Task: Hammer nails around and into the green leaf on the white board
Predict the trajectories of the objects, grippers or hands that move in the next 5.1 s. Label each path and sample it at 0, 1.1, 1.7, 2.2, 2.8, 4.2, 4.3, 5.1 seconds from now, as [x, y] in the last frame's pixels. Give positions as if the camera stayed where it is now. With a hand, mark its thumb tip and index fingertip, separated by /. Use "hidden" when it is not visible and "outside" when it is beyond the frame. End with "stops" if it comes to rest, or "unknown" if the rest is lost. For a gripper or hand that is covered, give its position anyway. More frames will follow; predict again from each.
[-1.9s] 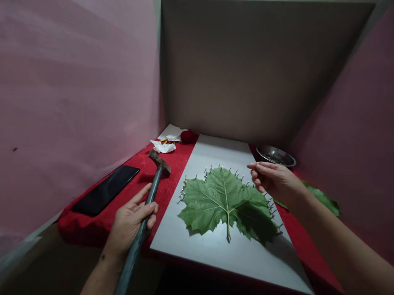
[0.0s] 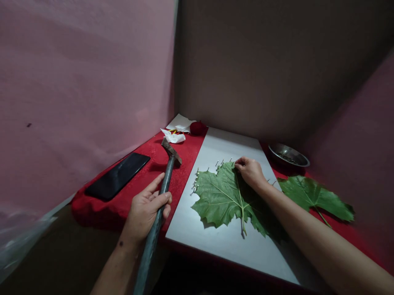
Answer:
hammer with dark blue-grey handle: [164, 193] [164, 191] [164, 191] [163, 192] [163, 192] [165, 190] [165, 189] [185, 182]
left hand: [175, 192]/[163, 173] [175, 192]/[164, 174] [174, 193]/[163, 173] [174, 192]/[164, 174] [175, 192]/[164, 174] [176, 192]/[164, 173] [177, 192]/[165, 173] [195, 192]/[183, 165]

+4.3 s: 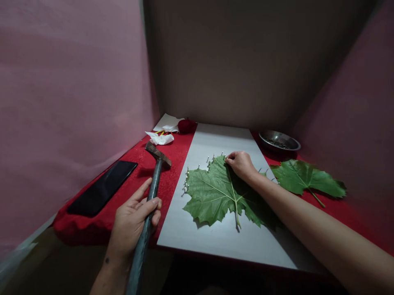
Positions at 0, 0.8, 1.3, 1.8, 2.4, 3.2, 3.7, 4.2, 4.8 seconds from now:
hammer with dark blue-grey handle: [152, 195] [168, 186] [211, 184] [212, 185] [213, 188] [204, 200] [205, 199] [205, 192] [217, 185]
left hand: [164, 197]/[152, 178] [178, 196]/[167, 168] [230, 181]/[219, 156] [230, 183]/[222, 160] [230, 185]/[222, 160] [217, 201]/[209, 175] [217, 202]/[208, 175] [221, 193]/[212, 166] [234, 185]/[222, 161]
right hand: [227, 160]/[225, 161] [226, 162]/[224, 162] [227, 161]/[224, 162] [227, 162]/[224, 162] [228, 162]/[225, 162] [232, 162]/[227, 157] [234, 166]/[227, 164] [218, 173]/[223, 166] [219, 172]/[223, 165]

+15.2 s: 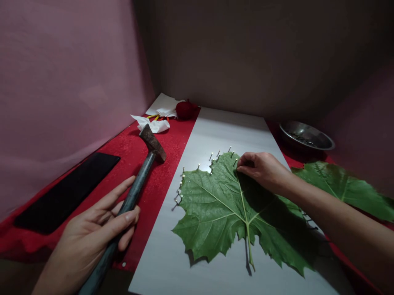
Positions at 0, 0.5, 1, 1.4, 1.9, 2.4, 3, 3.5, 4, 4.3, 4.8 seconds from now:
hammer with dark blue-grey handle: [132, 197] [132, 197] [132, 197] [132, 198] [131, 200] [186, 202] [229, 209] [227, 205] [208, 215] [206, 224] [221, 219]
right hand: [239, 168]/[238, 170] [237, 169]/[237, 172] [237, 169]/[237, 172] [237, 169]/[237, 172] [237, 169]/[236, 171] [237, 169]/[234, 170] [236, 169]/[233, 169] [237, 170]/[233, 168] [253, 170]/[240, 166] [224, 199]/[232, 170] [224, 194]/[233, 168]

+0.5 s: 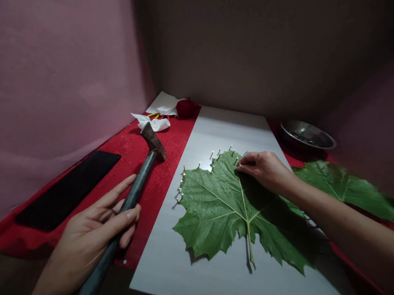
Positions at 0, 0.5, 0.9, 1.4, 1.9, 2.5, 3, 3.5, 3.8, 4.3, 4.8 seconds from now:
hammer with dark blue-grey handle: [133, 195] [133, 195] [133, 196] [132, 198] [187, 200] [230, 207] [228, 203] [210, 213] [207, 222] [222, 217] [236, 214]
right hand: [238, 168]/[238, 170] [238, 168]/[238, 171] [238, 168]/[238, 171] [238, 167]/[237, 170] [238, 168]/[235, 169] [237, 168]/[234, 168] [238, 168]/[233, 167] [253, 169]/[241, 165] [225, 198]/[232, 169] [224, 192]/[234, 167] [226, 192]/[234, 168]

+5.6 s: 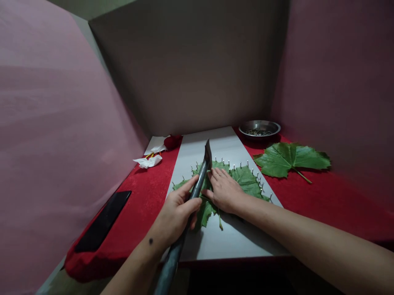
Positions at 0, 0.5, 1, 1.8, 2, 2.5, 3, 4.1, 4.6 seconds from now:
hammer with dark blue-grey handle: [196, 193] [195, 193] [197, 195] [194, 197] [173, 196] [136, 205] [143, 204] [141, 213] [139, 217]
small steel nail: hidden hidden hidden hidden hidden hidden hidden [235, 140] [209, 170]
left hand: [204, 199]/[200, 175] [202, 200]/[198, 176] [202, 204]/[198, 179] [200, 203]/[194, 180] [183, 204]/[178, 179] [147, 210]/[136, 194] [151, 209]/[141, 197] [149, 209]/[142, 196] [147, 211]/[141, 196]
right hand: [202, 190]/[208, 172] [201, 191]/[208, 173] [202, 191]/[208, 173] [201, 191]/[208, 173] [200, 192]/[207, 173] [252, 132]/[248, 131] unknown

